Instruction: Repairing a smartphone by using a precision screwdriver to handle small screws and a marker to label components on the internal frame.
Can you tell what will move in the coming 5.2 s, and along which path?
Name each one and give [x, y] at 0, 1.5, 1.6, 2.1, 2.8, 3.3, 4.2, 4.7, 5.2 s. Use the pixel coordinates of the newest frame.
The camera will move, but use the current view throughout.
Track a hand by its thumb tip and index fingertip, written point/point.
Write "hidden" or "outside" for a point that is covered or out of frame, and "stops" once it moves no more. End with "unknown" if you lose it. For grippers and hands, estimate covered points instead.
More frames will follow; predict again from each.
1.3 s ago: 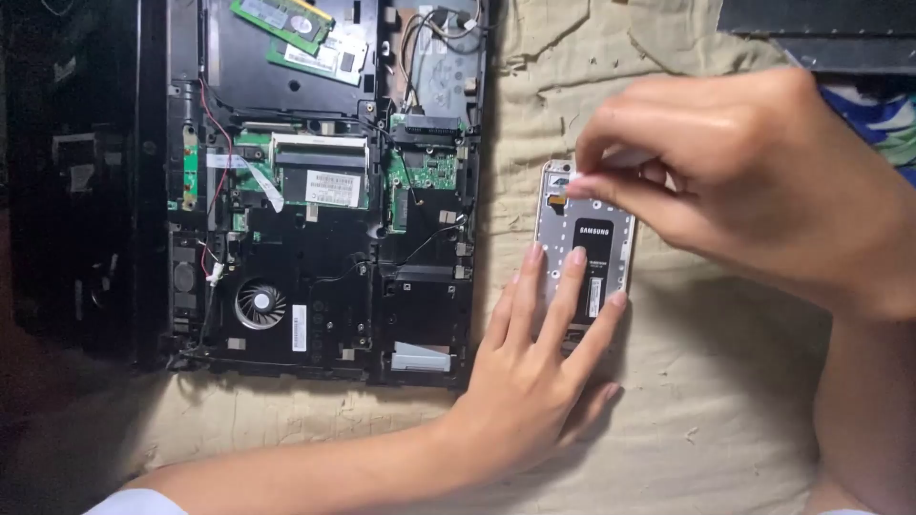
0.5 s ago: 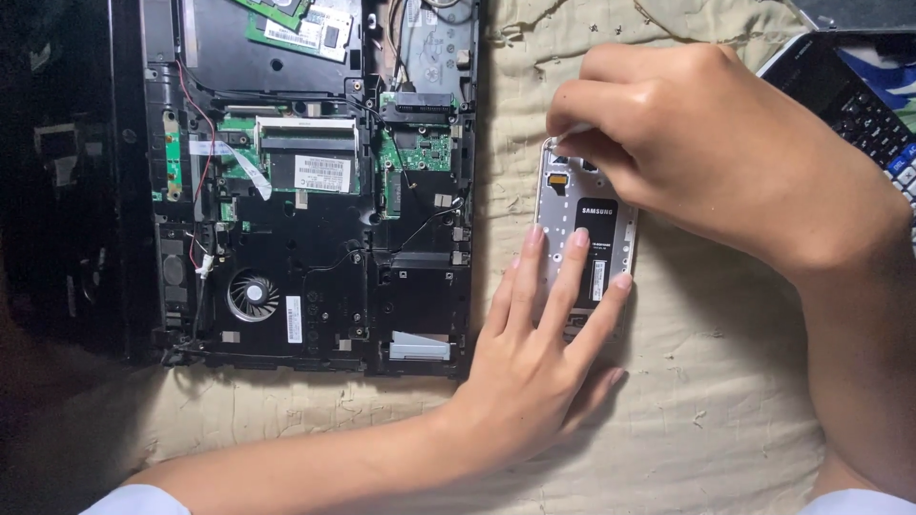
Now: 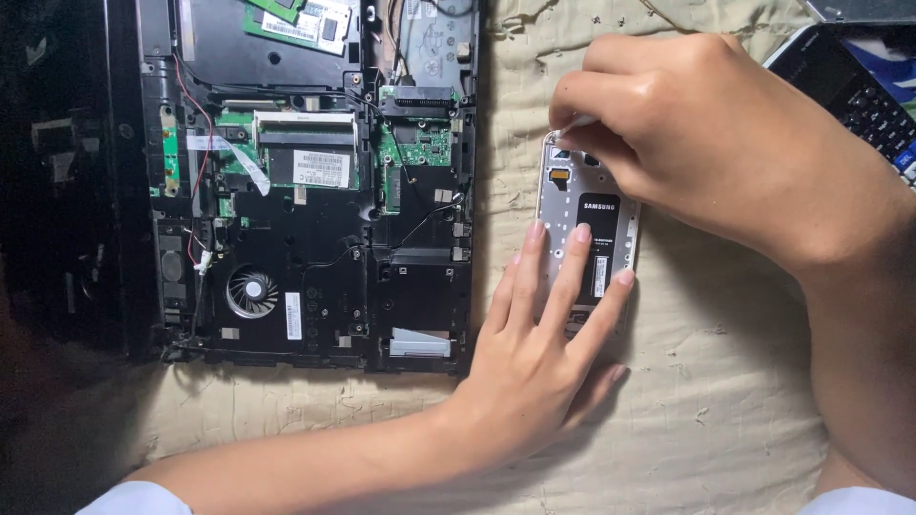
right hand: [567, 134]/[577, 132] [562, 137]/[600, 133] [563, 138]/[597, 132] [555, 121]/[563, 99] [581, 105]/[590, 111] [526, 110]/[589, 92] [529, 116]/[548, 58] [534, 116]/[557, 75] [547, 95]/[583, 92]

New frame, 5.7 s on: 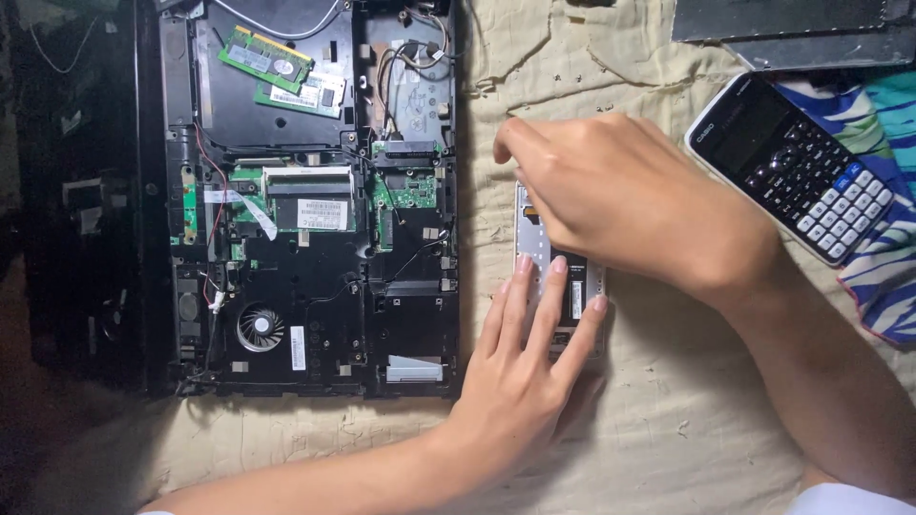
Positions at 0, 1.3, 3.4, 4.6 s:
left hand: [576, 353]/[601, 301] [607, 386]/[600, 306] [605, 355]/[606, 299] [602, 357]/[605, 302]

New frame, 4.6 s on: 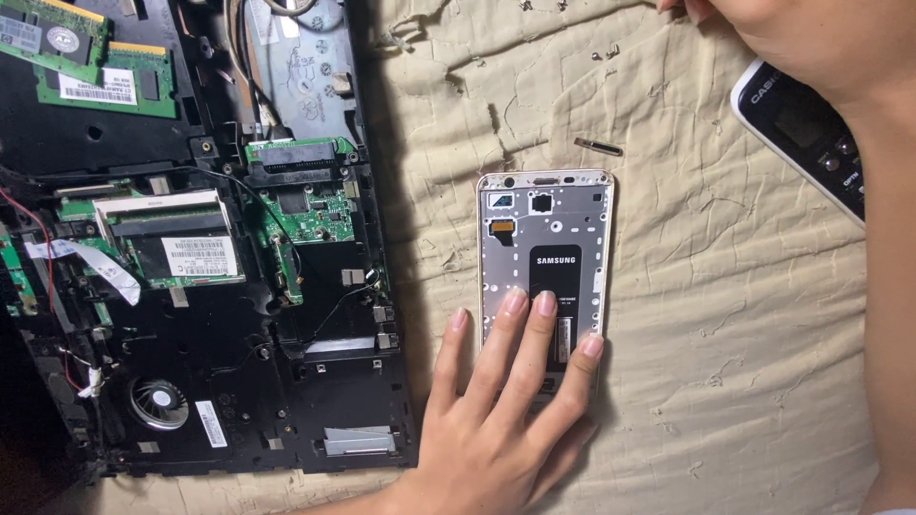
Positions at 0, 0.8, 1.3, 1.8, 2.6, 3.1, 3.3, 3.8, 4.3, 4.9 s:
white precision screwdriver: hidden hidden outside [627, 106] [767, 504] outside outside outside [703, 507] outside
left hand: [592, 409]/[598, 342] [593, 411]/[599, 342] [593, 409]/[597, 343] [588, 416]/[595, 347] outside/[619, 473] outside/[607, 509] outside [589, 514]/[601, 497] stops
right hand: [657, 23]/[640, 29] [631, 69]/[620, 65] [624, 96]/[616, 86] unknown

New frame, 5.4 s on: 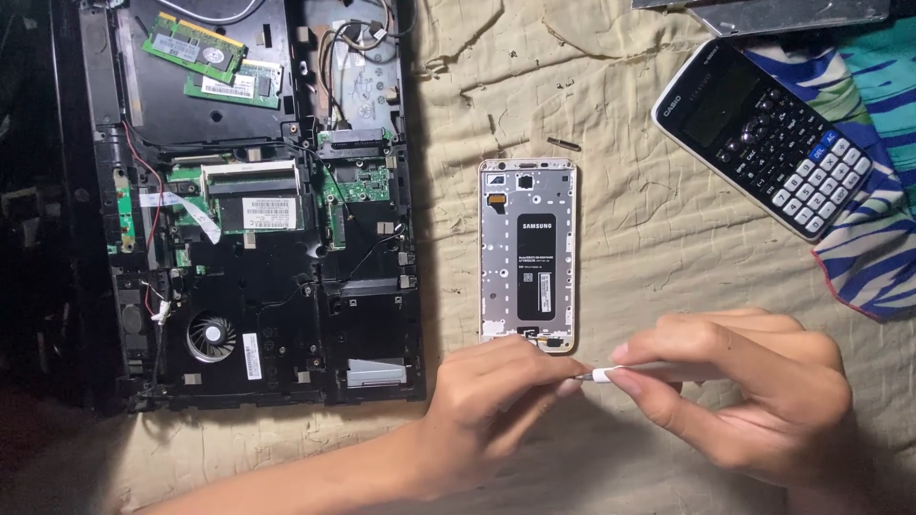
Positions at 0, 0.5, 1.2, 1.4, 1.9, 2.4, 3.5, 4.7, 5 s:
white precision screwdriver: [651, 372] [626, 371] [610, 362] [612, 365] [617, 375] [613, 373] [672, 284] [507, 177] [507, 176]
left hand: [570, 383]/[579, 376] [560, 378]/[575, 372] [552, 366]/[573, 366] [551, 369]/[574, 367] [564, 385]/[578, 381] [564, 387]/[581, 375] [597, 420]/[620, 368] [588, 388]/[592, 312] [587, 389]/[590, 313]
right hand: [615, 376]/[627, 357] [611, 375]/[606, 359] [611, 375]/[601, 355] [614, 375]/[609, 360] [614, 388]/[607, 374] [612, 378]/[601, 368] [604, 286]/[609, 248] [497, 194]/[496, 172] [497, 193]/[501, 171]

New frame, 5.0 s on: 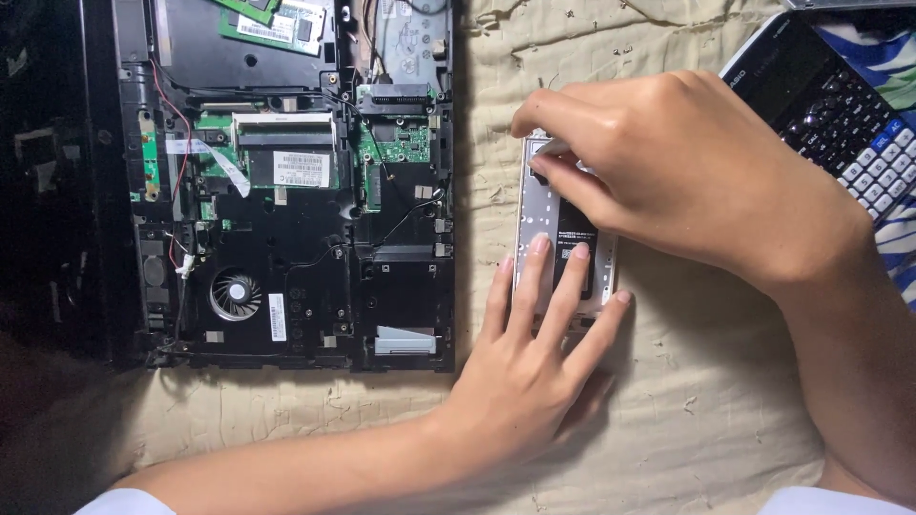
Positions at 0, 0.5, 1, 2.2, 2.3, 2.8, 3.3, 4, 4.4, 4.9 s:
white precision screwdriver: [552, 146] [552, 145] [550, 145] [549, 149] [550, 150] [557, 157] [563, 164] [552, 146] hidden hidden
left hand: [612, 374]/[624, 296] [611, 373]/[625, 295] [609, 370]/[619, 297] [585, 343]/[617, 295] [586, 345]/[620, 294] [585, 344]/[621, 296] [588, 342]/[616, 297] [584, 342]/[623, 295] [589, 342]/[624, 295] [598, 345]/[615, 295]
right hand: [540, 163]/[546, 141] [543, 161]/[544, 138] [540, 155]/[537, 130] [526, 155]/[505, 103] [523, 147]/[507, 113] [506, 164]/[520, 108] [516, 163]/[507, 108] [543, 152]/[531, 130] [540, 157]/[523, 144] [529, 137]/[552, 143]

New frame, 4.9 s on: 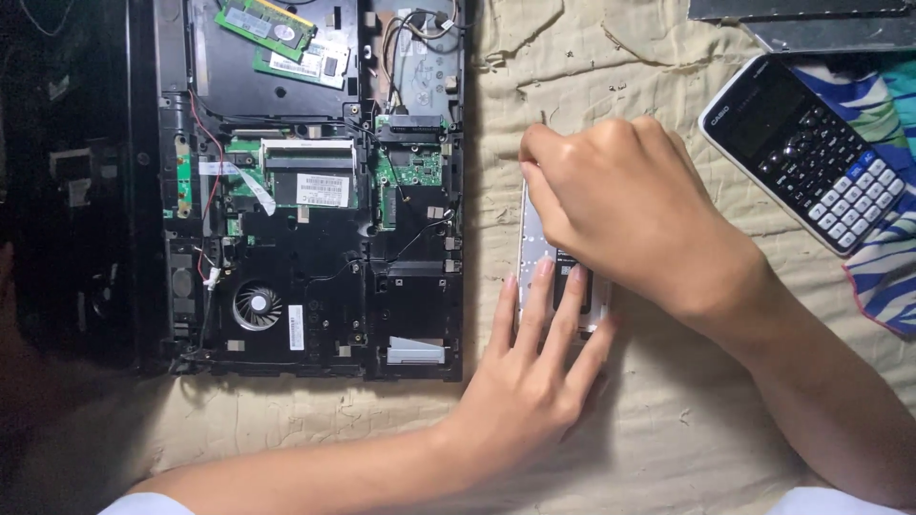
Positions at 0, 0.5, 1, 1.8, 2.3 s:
right hand: [530, 164]/[550, 168] [536, 152]/[550, 172] [556, 186]/[527, 167] [546, 172]/[534, 166] [551, 164]/[540, 162]

